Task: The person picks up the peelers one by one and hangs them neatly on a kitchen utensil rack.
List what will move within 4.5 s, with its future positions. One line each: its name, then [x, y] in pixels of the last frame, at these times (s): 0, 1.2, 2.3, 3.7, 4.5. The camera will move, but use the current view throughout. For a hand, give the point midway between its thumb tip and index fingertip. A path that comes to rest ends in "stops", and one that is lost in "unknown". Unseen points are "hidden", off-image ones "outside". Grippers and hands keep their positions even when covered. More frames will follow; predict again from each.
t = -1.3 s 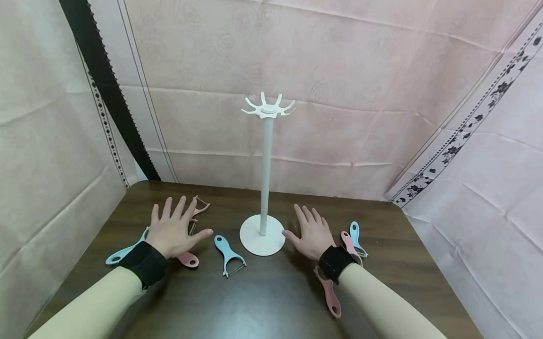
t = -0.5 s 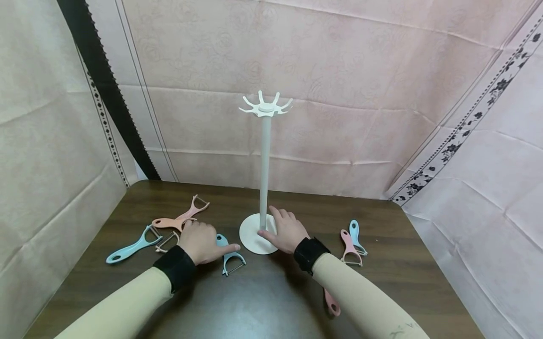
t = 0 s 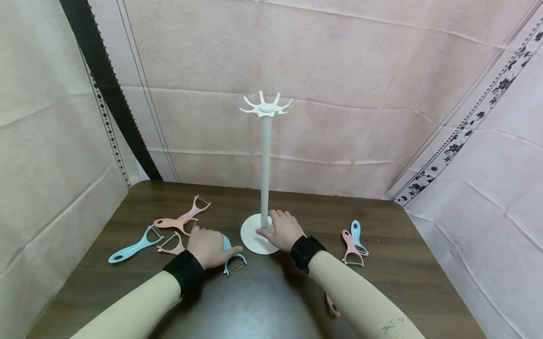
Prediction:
light blue peeler: [230, 254] [224, 249] [222, 197] [248, 114] [253, 104]
left hand: [227, 253] [222, 252] [219, 207] [250, 128] [257, 119]

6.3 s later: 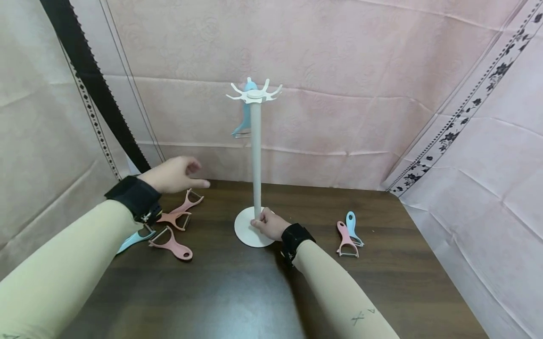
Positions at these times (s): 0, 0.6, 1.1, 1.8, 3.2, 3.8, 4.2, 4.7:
orange peeler: [171, 218] [171, 218] [172, 217] [175, 215] [203, 154] [208, 122] [215, 110] [223, 104]
left hand: [204, 176] [162, 217] [156, 222] [160, 220] [197, 149] [208, 115] [220, 104] [229, 99]

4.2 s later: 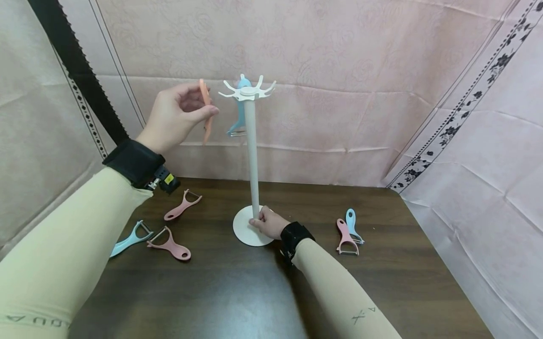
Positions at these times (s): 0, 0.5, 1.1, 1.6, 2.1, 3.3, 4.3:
orange peeler: [207, 108] [215, 102] [221, 105] [225, 108] [229, 108] [231, 113] [231, 113]
left hand: [213, 102] [223, 97] [229, 98] [232, 104] [229, 108] [181, 190] [171, 220]

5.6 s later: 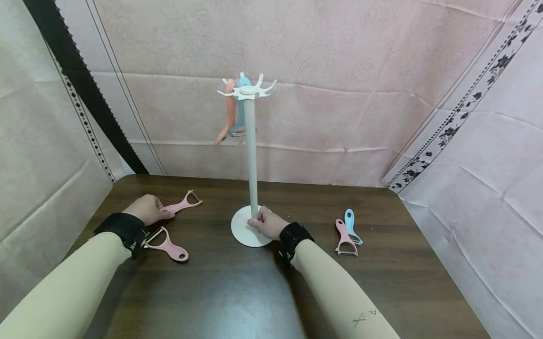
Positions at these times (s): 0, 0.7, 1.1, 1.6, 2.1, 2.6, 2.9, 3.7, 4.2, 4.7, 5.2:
pink peeler: [181, 204] [179, 196] [175, 173] [182, 146] [196, 129] [214, 120] [218, 118] [222, 121] [225, 122] [231, 122] [231, 122]
left hand: [164, 217] [160, 189] [156, 162] [169, 128] [187, 104] [204, 90] [210, 86] [213, 90] [216, 91] [210, 98] [195, 137]

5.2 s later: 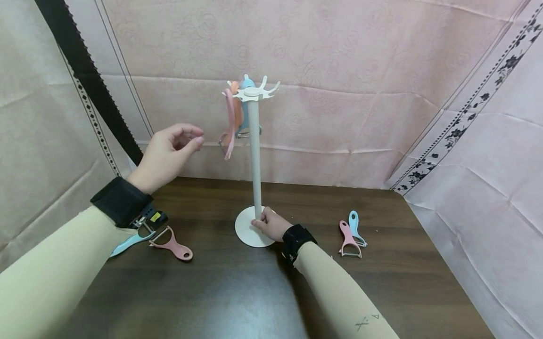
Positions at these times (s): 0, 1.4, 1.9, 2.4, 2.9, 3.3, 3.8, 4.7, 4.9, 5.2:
pink peeler: [172, 245] [178, 247] [181, 247] [179, 247] [180, 247] [180, 247] [180, 248] [184, 229] [187, 213] [189, 192]
left hand: [201, 138] [177, 246] [178, 247] [179, 247] [178, 248] [178, 248] [176, 251] [182, 231] [187, 214] [189, 196]

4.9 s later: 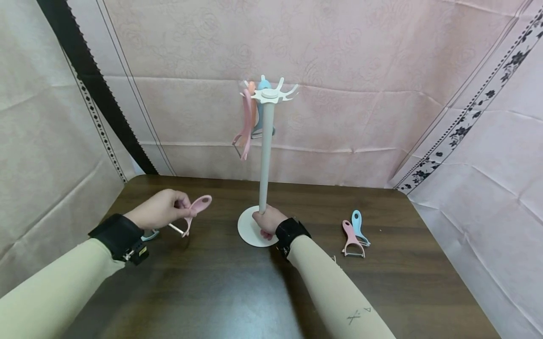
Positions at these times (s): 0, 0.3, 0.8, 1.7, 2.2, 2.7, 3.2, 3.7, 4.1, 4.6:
pink peeler: [190, 213] [192, 192] [197, 173] [224, 140] [242, 130] [249, 130] [256, 132] stops
left hand: [190, 214] [191, 196] [198, 176] [226, 143] [241, 132] [249, 131] [252, 142] [248, 148] [240, 158] [233, 183]

